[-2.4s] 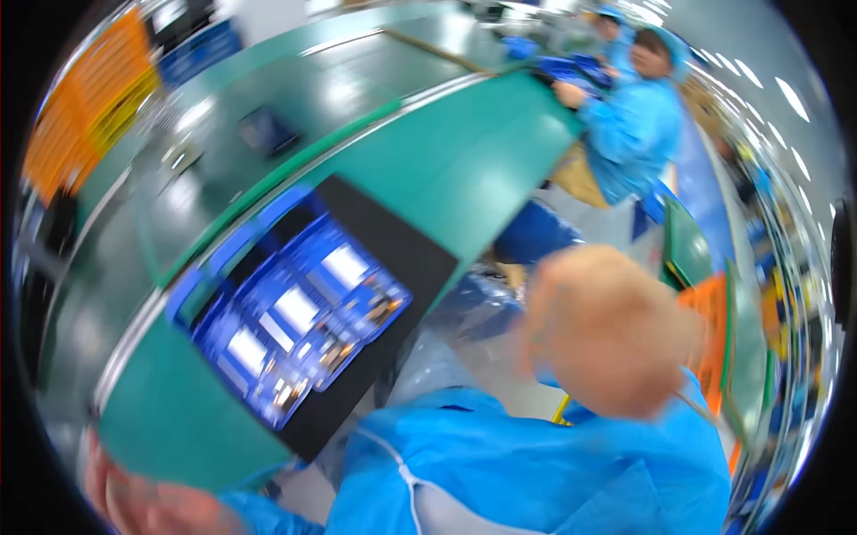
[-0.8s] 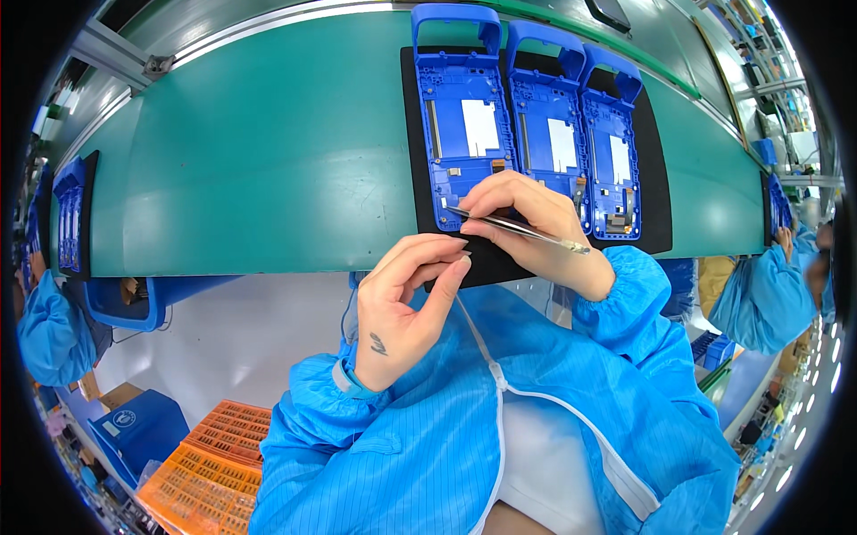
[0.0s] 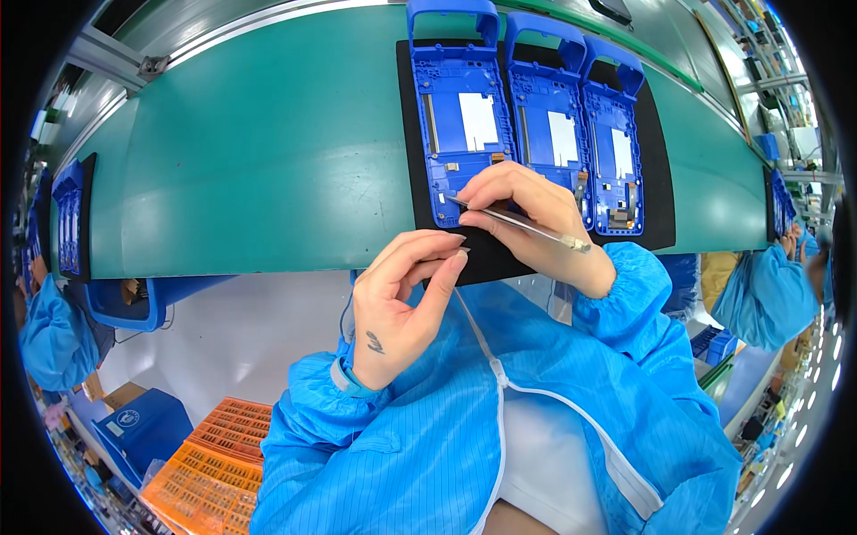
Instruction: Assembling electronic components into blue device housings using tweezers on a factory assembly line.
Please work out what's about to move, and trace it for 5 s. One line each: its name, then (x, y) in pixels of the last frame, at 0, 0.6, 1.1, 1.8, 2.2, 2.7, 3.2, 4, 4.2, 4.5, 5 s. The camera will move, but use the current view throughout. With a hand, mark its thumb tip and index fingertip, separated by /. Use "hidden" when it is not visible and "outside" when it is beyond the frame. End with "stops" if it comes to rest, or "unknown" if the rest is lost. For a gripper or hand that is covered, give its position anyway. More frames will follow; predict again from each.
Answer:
metal tweezers: (520, 223) (521, 229) (571, 245) (572, 230) (571, 233) (590, 277) (643, 199) (594, 239) stops
left hand: (453, 265)/(458, 240) (439, 250)/(433, 207) (460, 250)/(469, 228) (483, 248)/(495, 230) (482, 248)/(493, 230) (494, 235)/(502, 218) (494, 231)/(499, 213) (526, 257)/(540, 248) (523, 256)/(538, 245) (525, 254)/(538, 240) (528, 253)/(538, 237)
right hand: (468, 228)/(478, 209) (467, 228)/(473, 210) (527, 250)/(540, 235) (528, 228)/(538, 212) (525, 230)/(539, 213) (528, 274)/(540, 251) (608, 208)/(606, 200) (551, 239)/(567, 221) stops

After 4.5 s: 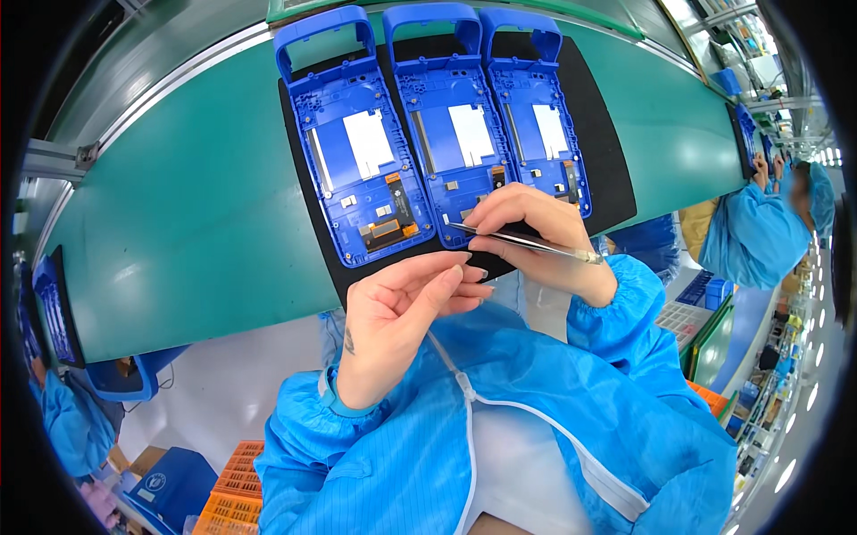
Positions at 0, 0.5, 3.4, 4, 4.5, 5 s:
metal tweezers: (525, 242) (524, 244) (583, 236) (590, 231) stops
left hand: (448, 275)/(464, 252) (451, 273)/(464, 249) (491, 253)/(498, 230) (503, 252)/(509, 232) stops
right hand: (477, 252)/(484, 234) (479, 249)/(486, 231) (537, 244)/(552, 227) (549, 234)/(562, 218) stops

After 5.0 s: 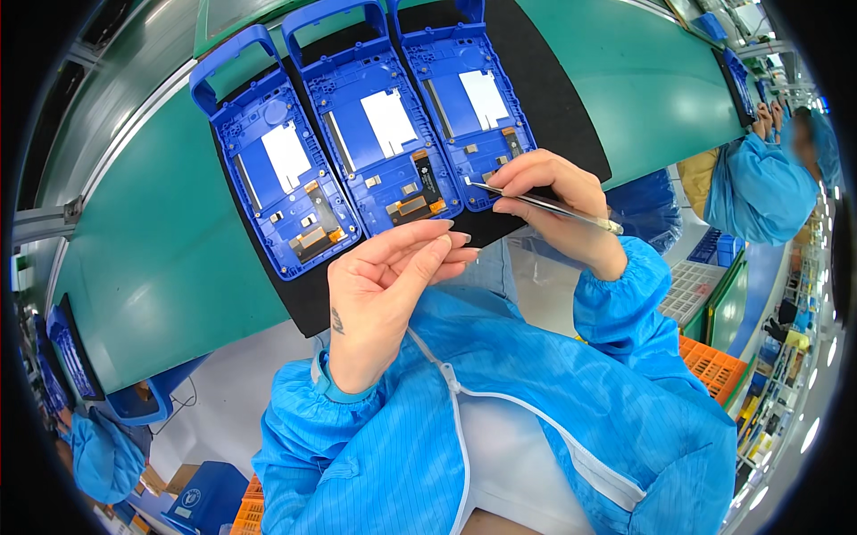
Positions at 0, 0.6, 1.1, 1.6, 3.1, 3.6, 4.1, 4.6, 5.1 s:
metal tweezers: (549, 206) (603, 207) (593, 195) (595, 197) (714, 245) (700, 248) (489, 194) (225, 226) (259, 153)
left hand: (438, 245)/(448, 221) (472, 237)/(481, 218) (474, 236)/(482, 217) (474, 238)/(483, 219) (634, 217)/(637, 209) (587, 230)/(591, 199) (397, 256)/(387, 238) (382, 239)/(374, 224) (288, 281)/(287, 268)
right hand: (500, 212)/(510, 193) (554, 211)/(568, 195) (552, 194)/(566, 182) (553, 196)/(566, 182) (701, 221)/(709, 219) (686, 224)/(694, 223) (422, 153)/(413, 140) (255, 221)/(236, 179) (264, 158)/(264, 129)

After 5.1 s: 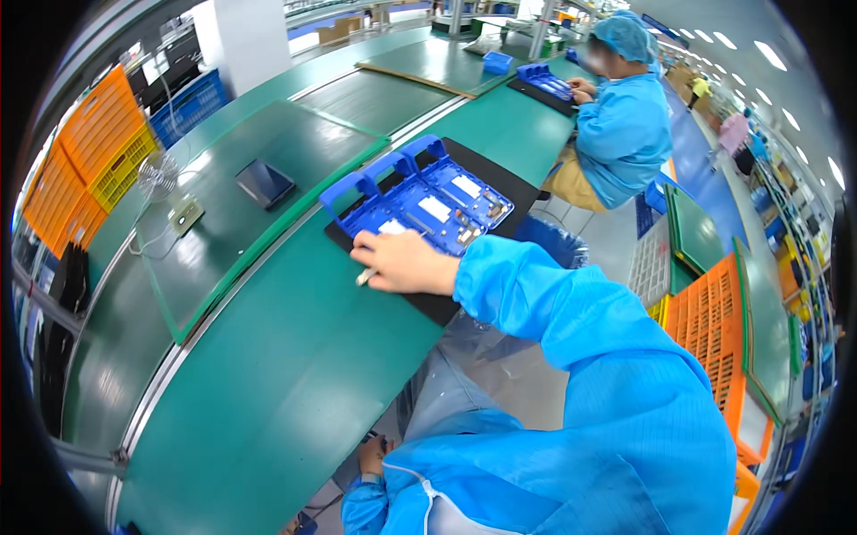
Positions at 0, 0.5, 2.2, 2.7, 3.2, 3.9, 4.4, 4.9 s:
metal tweezers: (366, 277) (370, 248) (185, 391) (187, 390) (196, 384) (202, 384) (209, 387) (215, 375)
black mat with three blue housings: (431, 221) (418, 205) (415, 215) stops
left hand: (394, 442)/(384, 436) (338, 473)/(331, 467) unknown
right hand: (371, 278)/(364, 258) (382, 250)/(369, 234) (190, 389)/(183, 384) (190, 385)/(185, 381) (197, 381)/(193, 378) (202, 383)/(197, 380) (204, 383)/(199, 382) (214, 372)/(207, 372)

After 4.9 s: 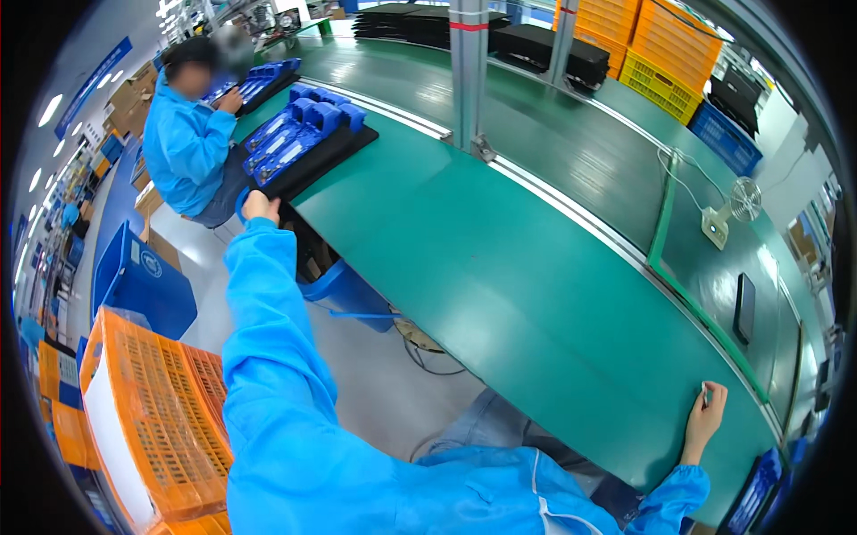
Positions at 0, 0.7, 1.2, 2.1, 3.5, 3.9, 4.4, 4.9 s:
metal tweezers: (704, 395) (705, 398) (703, 396) (706, 390) (719, 431) (717, 441) (712, 456) (701, 462)
stacked black mats with blue housings: (305, 139) (304, 141) (313, 146) (605, 370) (663, 394) stops
blue device housing: hidden hidden hidden (598, 311) (657, 364) (662, 370) (662, 370) (653, 370)
left hand: (274, 201)/(263, 197) (268, 185)/(268, 187) (296, 182)/(302, 180) (581, 488)/(557, 502) (592, 358)/(594, 331) (600, 383)/(611, 357) (622, 389)/(620, 377) (648, 349)/(634, 341)
right hand: (706, 393)/(707, 387) (706, 395)/(708, 389) (705, 395)/(707, 390) (706, 392)/(710, 388) (714, 429)/(711, 427) (738, 441)/(738, 435) (739, 448)/(713, 433) (731, 465)/(701, 441)

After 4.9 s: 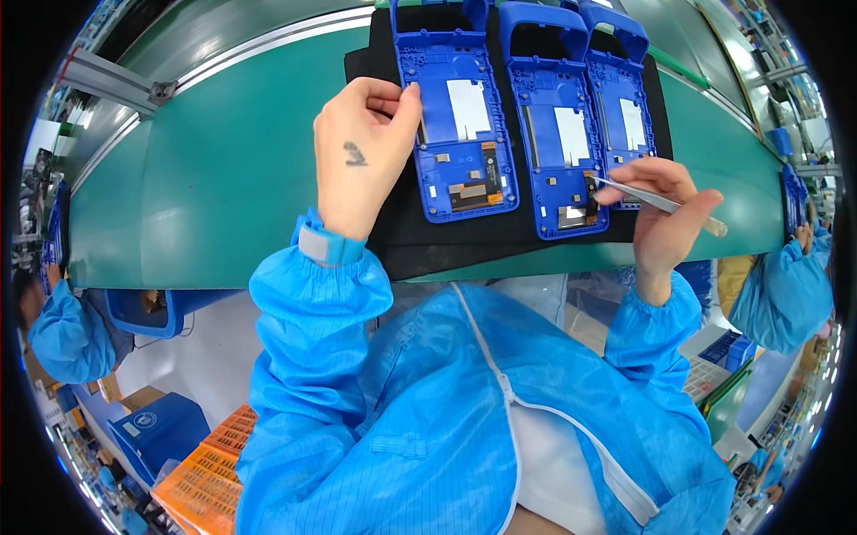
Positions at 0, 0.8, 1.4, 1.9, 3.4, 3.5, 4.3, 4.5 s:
metal tweezers: (659, 202) (512, 226) (514, 223) (512, 221) (524, 167) (521, 167) (524, 190) (522, 199)
left hand: (423, 92)/(402, 99) (435, 240)/(400, 194) (436, 265)/(423, 238) (432, 263)/(422, 236) (402, 269)/(398, 252) (414, 269)/(410, 252) (467, 280)/(469, 253) (475, 270)/(478, 243)
right hand: (718, 194)/(637, 168) (465, 229)/(464, 209) (466, 220)/(470, 208) (464, 224)/(468, 208) (488, 174)/(485, 159) (486, 172)/(483, 156) (479, 198)/(475, 182) (478, 209)/(480, 194)

